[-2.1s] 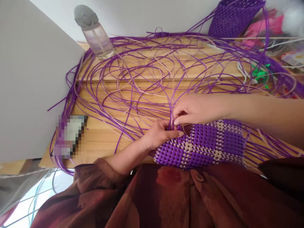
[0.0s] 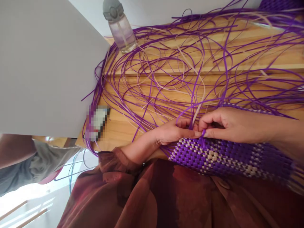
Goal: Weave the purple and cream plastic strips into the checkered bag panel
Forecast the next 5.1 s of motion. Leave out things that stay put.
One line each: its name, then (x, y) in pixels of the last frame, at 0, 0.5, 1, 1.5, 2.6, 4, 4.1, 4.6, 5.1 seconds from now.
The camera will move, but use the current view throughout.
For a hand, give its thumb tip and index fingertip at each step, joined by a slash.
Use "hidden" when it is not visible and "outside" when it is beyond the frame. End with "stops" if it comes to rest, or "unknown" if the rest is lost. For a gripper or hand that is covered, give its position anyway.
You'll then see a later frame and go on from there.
purple and cream checkered woven panel: (230, 151) (232, 151) (231, 154) (231, 146) (234, 142) (231, 147) (231, 146) (231, 148) (234, 147)
purple plastic weaving strip: (196, 111) (189, 108) (186, 111) (187, 112) (199, 117) (211, 98) (213, 91) (198, 112) (190, 112)
left hand: (208, 136)/(198, 135) (207, 137)/(194, 135) (202, 138)/(193, 137) (199, 138)/(192, 135) (199, 138)/(190, 136) (204, 138)/(196, 137) (204, 137)/(196, 137) (197, 144)/(197, 137) (196, 142)/(186, 133)
right hand: (201, 135)/(203, 136) (203, 134)/(204, 136) (204, 132)/(202, 133) (199, 144)/(203, 141) (204, 159)/(208, 166) (207, 97)/(211, 102) (208, 86)/(212, 92) (214, 105)/(213, 106) (190, 132)/(194, 130)

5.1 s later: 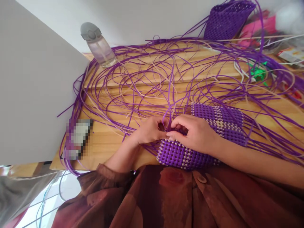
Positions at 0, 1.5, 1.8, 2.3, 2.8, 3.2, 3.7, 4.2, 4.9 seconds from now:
purple plastic weaving strip: (168, 114) (177, 129) (180, 127) (181, 133) (175, 131) (175, 130) (175, 113) (175, 114) (181, 121)
left hand: (176, 139)/(169, 133) (178, 141)/(176, 136) (175, 138)/(177, 136) (177, 139)/(174, 137) (180, 137)/(178, 133) (180, 136)/(177, 134) (182, 136)/(177, 133) (183, 135)/(182, 131) (184, 136)/(178, 132)
right hand: (171, 131)/(174, 129) (180, 128)/(185, 132) (184, 128)/(184, 132) (178, 130)/(176, 130) (176, 131)/(173, 131) (174, 130)/(172, 129) (176, 120)/(180, 123) (171, 126)/(168, 128) (178, 119)/(187, 120)

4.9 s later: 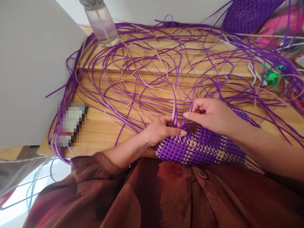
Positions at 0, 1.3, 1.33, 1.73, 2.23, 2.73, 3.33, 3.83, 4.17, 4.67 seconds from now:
purple and cream checkered woven panel: (204, 139) (205, 135) (205, 135) (205, 135) (205, 136) (205, 134) (206, 141) (206, 138) (207, 133) (207, 140)
purple plastic weaving strip: (186, 118) (192, 129) (192, 129) (193, 129) (192, 133) (188, 131) (186, 127) (186, 121) (184, 121) (186, 125)
left hand: (189, 134)/(181, 129) (190, 127)/(182, 129) (189, 126)/(182, 128) (190, 128)/(185, 130) (191, 127)/(182, 130) (188, 128)/(182, 131) (188, 124)/(183, 129) (189, 132)/(182, 130) stops
right hand: (183, 115)/(193, 118) (184, 129)/(186, 130) (184, 129)/(186, 130) (187, 131)/(188, 134) (190, 136)/(188, 134) (208, 151)/(196, 147) (187, 121)/(188, 124) (192, 127)/(188, 124) (201, 144)/(196, 147) (187, 126)/(187, 126)

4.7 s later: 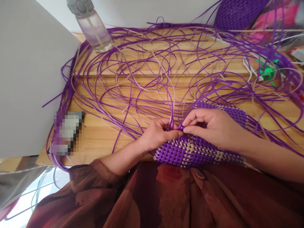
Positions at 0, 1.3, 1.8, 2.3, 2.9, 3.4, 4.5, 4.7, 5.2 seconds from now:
purple plastic weaving strip: (181, 127) hidden hidden (169, 113) (169, 104) (152, 101) (158, 103) (158, 103) (161, 104)
left hand: (184, 134)/(176, 133) (182, 131)/(176, 131) (181, 131)/(174, 131) (183, 132)/(179, 130) (183, 130)/(179, 121) (180, 125)/(177, 122) (180, 131)/(172, 129) (179, 131)/(172, 130) (180, 132)/(170, 132)

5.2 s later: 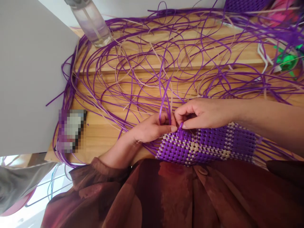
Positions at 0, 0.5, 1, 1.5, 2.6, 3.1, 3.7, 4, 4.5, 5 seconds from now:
purple and cream checkered woven panel: (207, 139) (208, 137) (210, 136) (210, 138) (209, 135) (209, 134) (207, 132) (208, 133) (209, 140) (209, 139)
purple plastic weaving strip: (163, 101) (181, 122) (177, 124) (174, 119) (160, 102) (162, 103) (156, 100) (163, 102) (153, 100) (181, 91)
left hand: (184, 131)/(173, 131) (168, 125)/(164, 133) (161, 132)/(160, 141) (182, 125)/(178, 125) (182, 130)/(173, 129) (179, 130)/(173, 130) (183, 132)/(180, 132) stops
right hand: (183, 129)/(183, 129) (182, 129)/(181, 131) (182, 129)/(183, 130) (181, 128)/(183, 129) (180, 136)/(180, 135) (186, 146)/(186, 147) (186, 147)/(189, 150) (178, 148)/(184, 151) (175, 120)/(182, 125) (178, 79)/(186, 84)

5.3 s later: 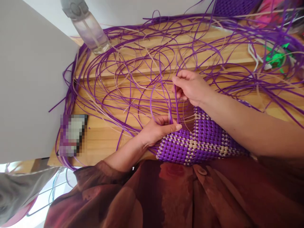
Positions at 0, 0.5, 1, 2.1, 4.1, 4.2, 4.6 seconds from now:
purple plastic weaving strip: (176, 95) (176, 99) (154, 99) (162, 100) (166, 96) (166, 97) (168, 104)
left hand: (183, 126)/(178, 127) (175, 139)/(174, 131) (173, 134)/(171, 129) (175, 136)/(173, 130) (178, 133)/(176, 132) stops
right hand: (169, 78)/(176, 82) (182, 80)/(185, 90) (167, 129)/(168, 125) (173, 114)/(165, 115) unknown

